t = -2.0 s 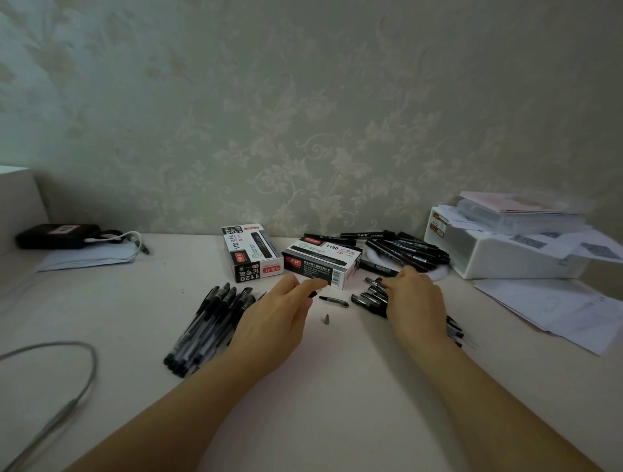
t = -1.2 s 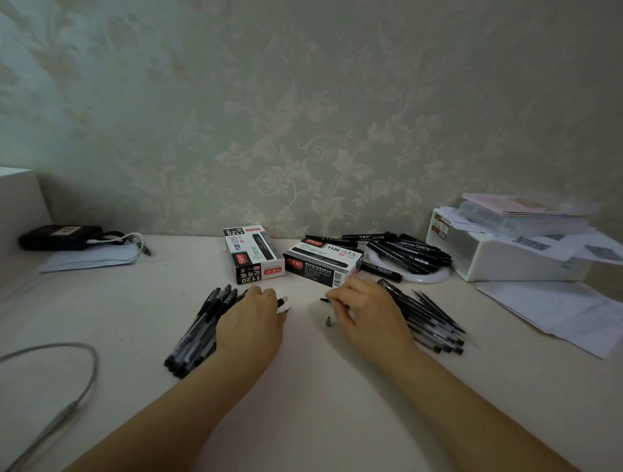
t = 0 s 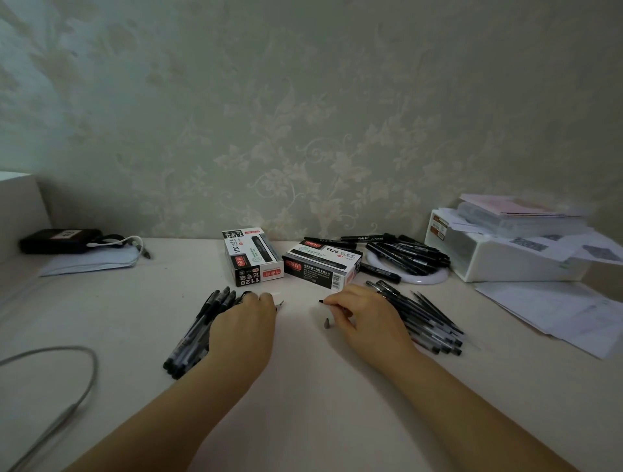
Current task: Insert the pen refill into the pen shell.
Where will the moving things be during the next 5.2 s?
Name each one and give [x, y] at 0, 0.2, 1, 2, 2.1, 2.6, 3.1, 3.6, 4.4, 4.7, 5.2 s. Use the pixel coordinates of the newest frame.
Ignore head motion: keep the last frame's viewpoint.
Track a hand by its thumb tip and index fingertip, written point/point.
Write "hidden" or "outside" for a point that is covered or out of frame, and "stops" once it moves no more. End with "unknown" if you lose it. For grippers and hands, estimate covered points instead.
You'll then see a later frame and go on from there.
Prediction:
clear pen shell with black grip: [279, 289] [278, 285] [312, 297] [310, 296] [307, 287] [304, 289] [309, 303] [307, 308] [316, 307] [314, 302] [313, 307]
black ink refill: [278, 307] [294, 301] [365, 274] [325, 285] [314, 282] [310, 285] hidden hidden hidden hidden hidden
silver cone pen tip: [327, 323] [327, 323] [327, 323] [327, 323] [327, 323] [323, 312] [318, 300] [318, 302] [319, 300] [320, 300] [321, 305]
left hand: [256, 316]/[261, 301] [273, 290]/[269, 281] [319, 295]/[318, 303] [317, 296]/[322, 296] [312, 290]/[318, 289] [309, 290]/[315, 284] [315, 303]/[322, 298] [318, 305]/[321, 301] [317, 306]/[324, 313] [314, 302]/[323, 294] [315, 305]/[324, 295]
right hand: [332, 303]/[322, 300] [330, 298]/[322, 292] [363, 266]/[346, 276] [314, 293]/[305, 299] [312, 298]/[308, 288] [327, 322]/[317, 321] [323, 301]/[319, 294] [323, 302]/[319, 293] [320, 297]/[321, 327] [321, 296]/[319, 302] [320, 298]/[321, 307]

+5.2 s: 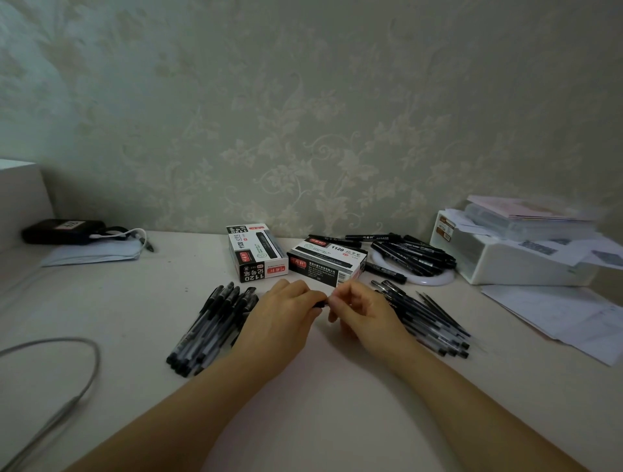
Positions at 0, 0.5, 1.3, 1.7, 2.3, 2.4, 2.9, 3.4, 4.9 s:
clear pen shell with black grip: [319, 305] [322, 305] [320, 301] [300, 297] [302, 303] [304, 304] [309, 306] [313, 309] [240, 291]
silver cone pen tip: [328, 303] [330, 303] [320, 295] [316, 291] [318, 300] [319, 302] hidden hidden hidden
pen cap with black clip: [334, 302] [334, 302] [334, 302] [334, 302] [337, 299] [334, 299] [332, 303] [335, 307] [245, 282]
left hand: [321, 303]/[330, 293] [324, 303]/[333, 293] [324, 300]/[329, 293] [308, 293]/[309, 289] [310, 299]/[314, 290] [312, 301]/[316, 294] [319, 306]/[312, 305] [322, 306]/[313, 306] [235, 289]/[233, 278]
right hand: [326, 296]/[327, 305] [329, 294]/[329, 310] [329, 290]/[331, 317] [334, 305]/[337, 286] [332, 300]/[326, 297] [328, 303]/[321, 299] [328, 310]/[324, 302] [328, 314]/[324, 306] [334, 295]/[330, 290]

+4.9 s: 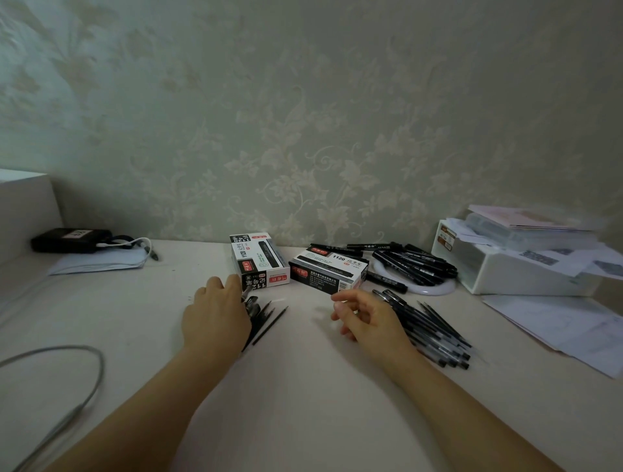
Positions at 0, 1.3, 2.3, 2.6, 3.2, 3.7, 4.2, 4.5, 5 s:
clear pen shell with black grip: hidden [362, 339] [311, 316] [306, 318] [311, 317] [315, 318] stops
pen cap with black clip: hidden [337, 294] [323, 311] [320, 307] [331, 326] stops
left hand: [237, 298]/[235, 288] [326, 311]/[316, 315] [328, 312]/[307, 326] [331, 313]/[291, 333] [317, 314]/[311, 314] [328, 317]/[316, 315] [323, 311]/[320, 321] [330, 317]/[321, 312] [327, 315]/[323, 317]
right hand: [335, 304]/[331, 299] [331, 297]/[333, 290] [326, 298]/[326, 320] [331, 295]/[326, 315] [338, 318]/[336, 318] [327, 304]/[329, 316] [328, 304]/[328, 316] [328, 309]/[327, 308] [330, 307]/[330, 309]

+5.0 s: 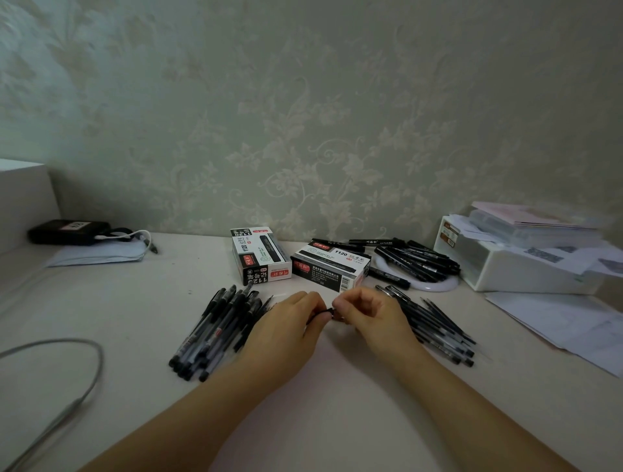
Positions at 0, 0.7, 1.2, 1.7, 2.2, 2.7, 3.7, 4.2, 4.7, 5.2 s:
clear pen shell with black grip: [321, 312] [321, 312] [321, 310] [323, 305] [325, 298] [328, 302] [318, 303] [279, 304] [282, 308] [309, 291]
silver cone pen tip: [335, 310] [334, 308] [336, 305] [336, 317] [337, 330] stops
used clear pen refill: hidden hidden hidden [335, 298] [335, 294] [344, 291] [464, 342] hidden hidden hidden
left hand: [331, 311]/[326, 313] [329, 308]/[325, 314] [327, 306]/[327, 307] [320, 304]/[335, 290] [322, 299]/[341, 282] [328, 304]/[346, 280] [318, 300]/[327, 290] [283, 306]/[270, 307] [271, 306]/[265, 306] [319, 292]/[311, 302]
right hand: [333, 302]/[333, 304] [333, 304]/[331, 299] [338, 299]/[337, 296] [330, 323]/[333, 322] [337, 293]/[332, 295] [347, 285]/[337, 285] [402, 295]/[390, 287] [369, 298]/[362, 287] [367, 298]/[357, 290] [340, 290]/[332, 291]

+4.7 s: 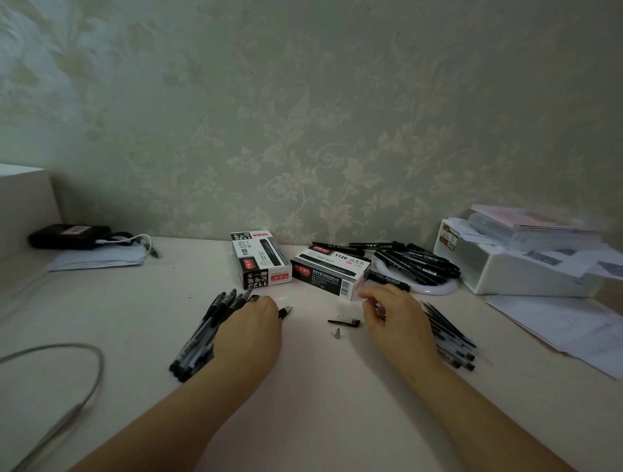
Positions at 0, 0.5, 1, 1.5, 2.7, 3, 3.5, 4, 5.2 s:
clear pen shell with black grip: [282, 312] [309, 295] [317, 307] [318, 306] [319, 308] [320, 309] [321, 309] [322, 307] [326, 299]
black ink refill: hidden [328, 291] [350, 295] [378, 281] [378, 278] [374, 280] [377, 279] [372, 280] [369, 272]
left hand: [271, 310]/[265, 310] [319, 296]/[311, 306] [331, 306]/[318, 316] [330, 306]/[326, 312] [331, 307]/[327, 315] [332, 308]/[330, 314] [334, 308]/[330, 316] [335, 307]/[333, 315] [333, 297]/[332, 312]
right hand: [367, 302]/[357, 294] [340, 294]/[332, 295] [370, 276]/[358, 286] [367, 279]/[355, 285] [360, 280]/[349, 287] [357, 282]/[346, 289] [359, 281]/[347, 288] [353, 284]/[344, 294] [362, 269]/[346, 278]

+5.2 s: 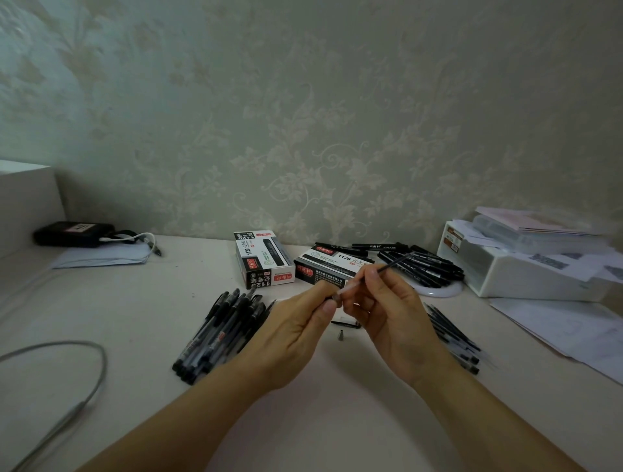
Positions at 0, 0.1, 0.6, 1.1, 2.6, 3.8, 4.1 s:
clear pen shell with black grip: [330, 300] [331, 299] [323, 302] [301, 284] [326, 320] [320, 311] [311, 312]
silver cone pen tip: [341, 336] [341, 336] [341, 336] [340, 334] hidden [338, 307] [327, 311]
black ink refill: [374, 273] [374, 273] [365, 283] [312, 273] hidden hidden hidden
left hand: [338, 298]/[336, 313] [337, 299]/[337, 311] [338, 303]/[335, 316] [311, 287]/[315, 288] [335, 322]/[336, 321] [331, 311]/[328, 311] [319, 307]/[320, 303]
right hand: [367, 270]/[351, 279] [367, 270]/[353, 280] [339, 298]/[331, 286] [330, 339]/[331, 329] [333, 315]/[337, 324] [346, 294]/[346, 318] [340, 325]/[342, 322]

